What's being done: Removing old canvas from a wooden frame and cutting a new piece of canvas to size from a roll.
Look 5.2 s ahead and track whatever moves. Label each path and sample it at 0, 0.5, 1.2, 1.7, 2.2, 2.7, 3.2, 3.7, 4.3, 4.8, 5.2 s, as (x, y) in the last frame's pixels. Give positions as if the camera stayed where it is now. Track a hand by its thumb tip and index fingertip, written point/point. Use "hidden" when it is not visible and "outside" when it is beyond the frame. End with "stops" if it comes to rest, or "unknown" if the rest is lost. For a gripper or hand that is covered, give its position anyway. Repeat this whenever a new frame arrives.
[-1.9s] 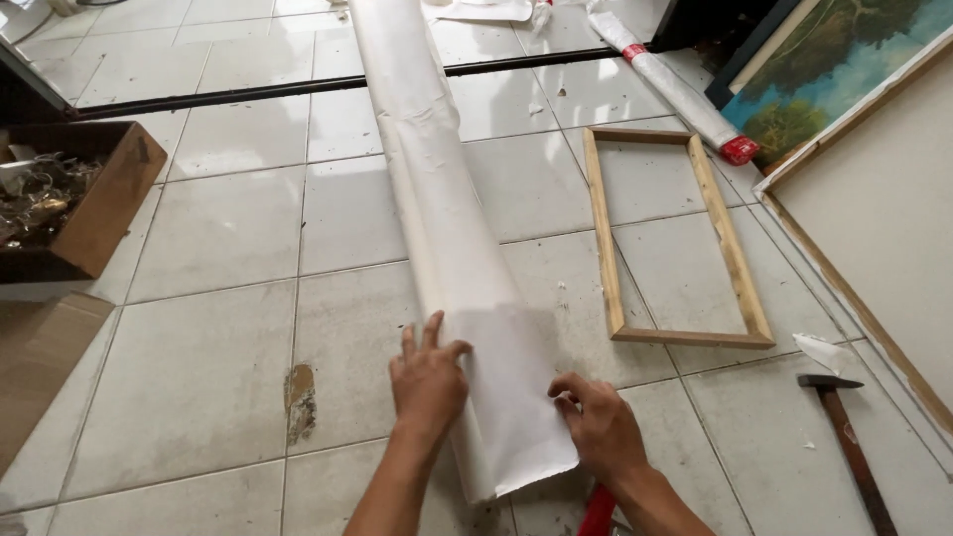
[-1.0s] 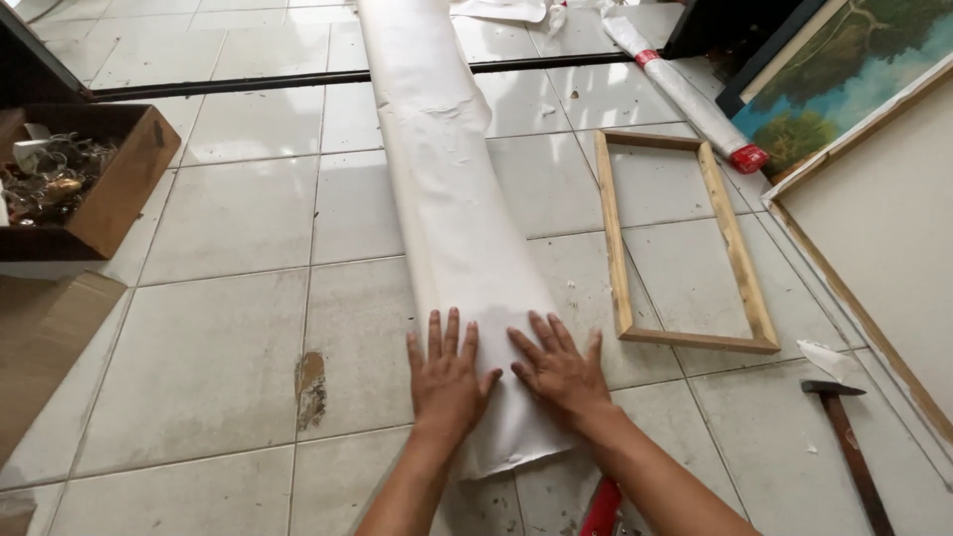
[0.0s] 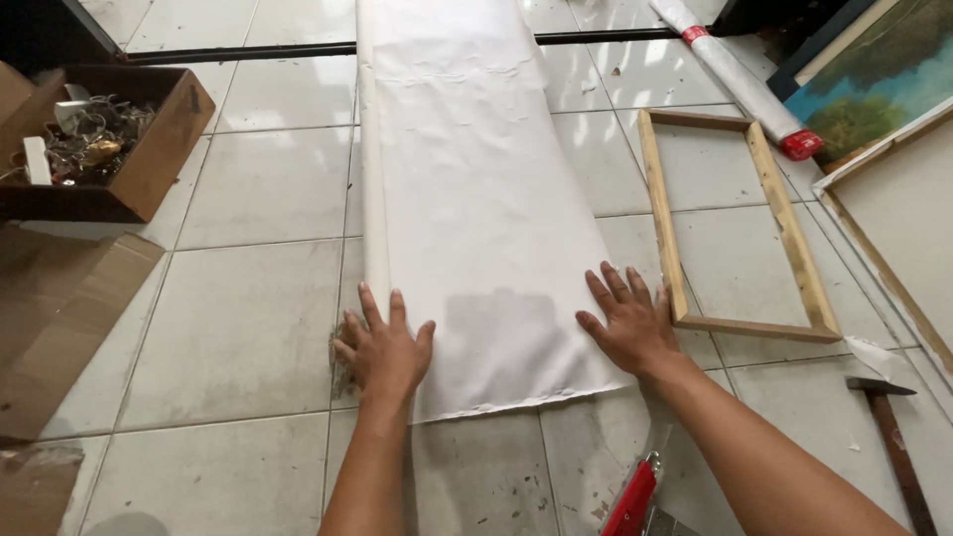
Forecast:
white canvas roll: (465, 164) (468, 166) (468, 155) (461, 150) (435, 131) (447, 121) (455, 116) (452, 119) (452, 126) (469, 152) (466, 138)
small rectangular wooden frame: (728, 219) (728, 219) (738, 207) (676, 163) (527, 235) (540, 241) (559, 241) (564, 240) (576, 259) stops
red utility knife: (634, 496) (634, 496) (634, 496) (634, 496) (634, 496) (634, 496) (634, 496) (634, 496) (634, 496) (627, 518) (694, 512)
left hand: (428, 324)/(397, 297) (426, 326)/(406, 298) (388, 332)/(362, 284) (424, 337)/(396, 289) (426, 334)/(394, 281) (431, 338)/(399, 282) (441, 337)/(400, 287) (440, 340)/(404, 290) (443, 344)/(412, 296) (451, 375)/(432, 332) (569, 428)/(516, 352)
right hand: (578, 308)/(588, 278) (583, 318)/(592, 286) (647, 293)/(693, 266) (611, 270)/(630, 267) (481, 338)/(494, 334) (526, 388)/(518, 349) (579, 382)/(583, 369) (575, 379)/(585, 365) (613, 417)/(628, 422) (593, 480)/(635, 466) (674, 466)/(704, 445)

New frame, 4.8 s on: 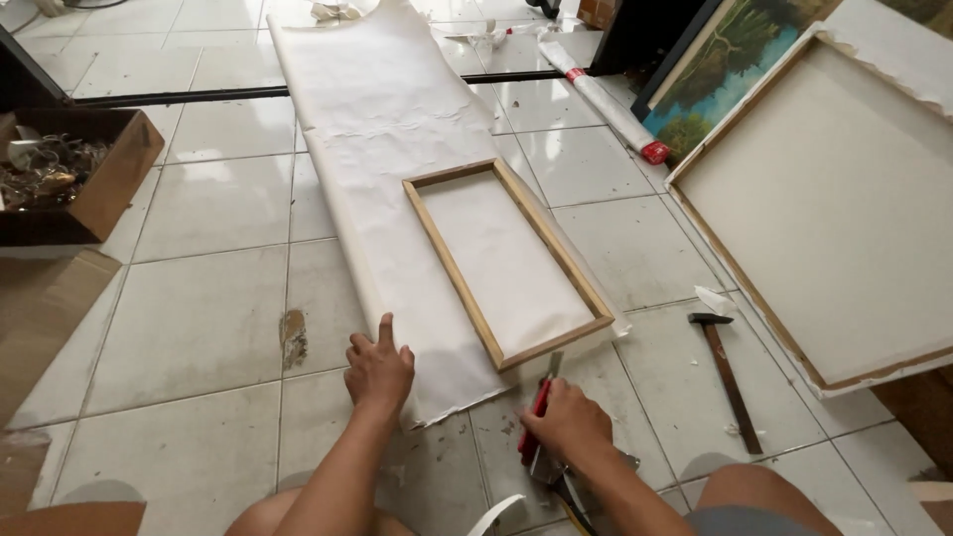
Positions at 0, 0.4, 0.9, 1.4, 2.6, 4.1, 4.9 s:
white canvas roll: (405, 167) (401, 156) (406, 151) (401, 152) (402, 145) (399, 144) (394, 145)
small rectangular wooden frame: (503, 256) (503, 256) (503, 256) (503, 256) (500, 250) (497, 234) (497, 234)
red utility knife: (538, 408) (578, 390) (575, 345) (600, 326) (586, 304) (390, 170) (373, 176)
left hand: (404, 349)/(385, 315) (503, 378)/(456, 324) (510, 370)/(461, 311) (419, 334)/(371, 294) (506, 354)/(488, 326) (410, 319)/(386, 280) (408, 320)/(389, 283)
right hand: (523, 412)/(555, 400) (578, 386)/(601, 373) (569, 370)/(566, 362) (590, 348)/(572, 347) (574, 330)/(594, 303) (417, 203)/(413, 230) (391, 201)/(397, 217)

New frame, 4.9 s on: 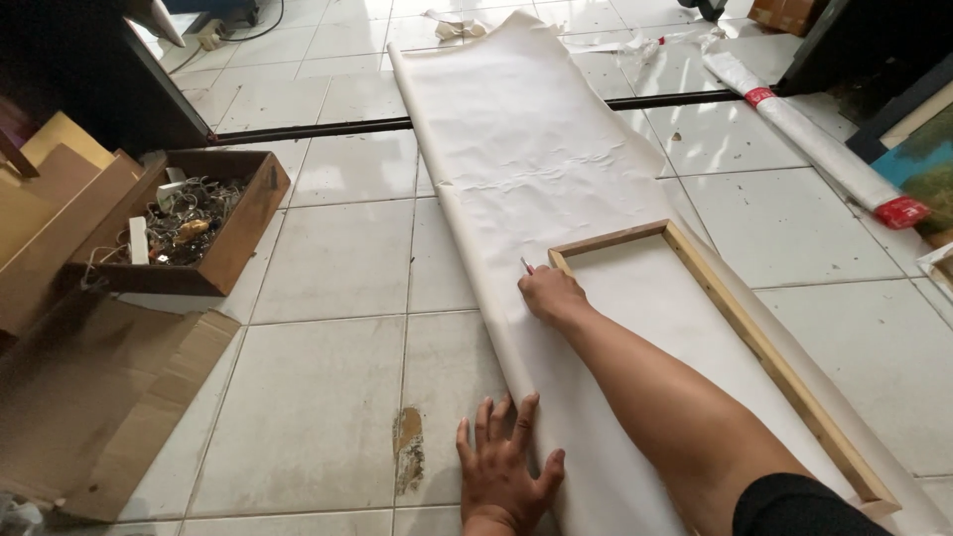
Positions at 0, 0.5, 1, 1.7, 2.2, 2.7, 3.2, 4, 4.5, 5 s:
red utility knife: (530, 271) (529, 271) (534, 280) (757, 293) (728, 286) (729, 286) (672, 280) (524, 275) (527, 279) (539, 313)
right hand: (532, 280)/(536, 295) (530, 277)/(535, 291) (525, 287)/(540, 295) (744, 298)/(746, 307) (713, 294)/(722, 297) (718, 286)/(734, 310) (668, 285)/(677, 286) (523, 282)/(530, 295) (525, 291)/(533, 304) (536, 322)/(548, 333)

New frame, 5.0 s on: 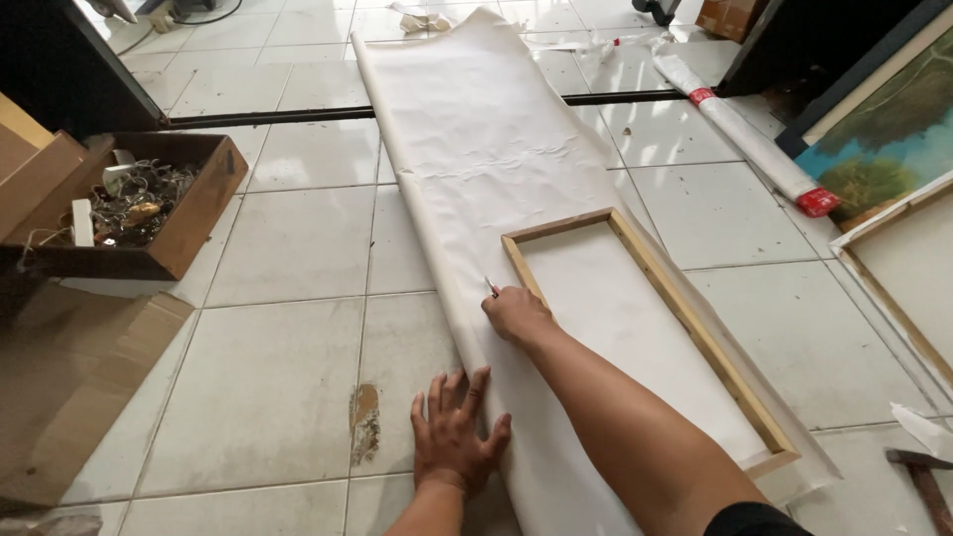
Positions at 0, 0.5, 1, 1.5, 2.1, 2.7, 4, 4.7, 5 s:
white canvas roll: (503, 205) (509, 214) (511, 225) (515, 239) (527, 264) (523, 272) (514, 255) stops
red utility knife: (494, 293) (517, 341) (542, 410) (572, 487) (592, 521) outside (598, 518) (565, 507) (604, 520)
left hand: (505, 418)/(480, 365) (506, 419)/(479, 367) (502, 422)/(484, 375) (504, 425)/(484, 382) (565, 532)/(523, 459) (558, 522)/(519, 452) (535, 526)/(518, 474) (527, 522)/(513, 472) (497, 526)/(484, 475)
right hand: (492, 302)/(503, 312) (515, 353)/(527, 362) (541, 424)/(552, 432) (569, 502)/(580, 509) outside outside (590, 534)/outside (558, 530)/(573, 530) outside

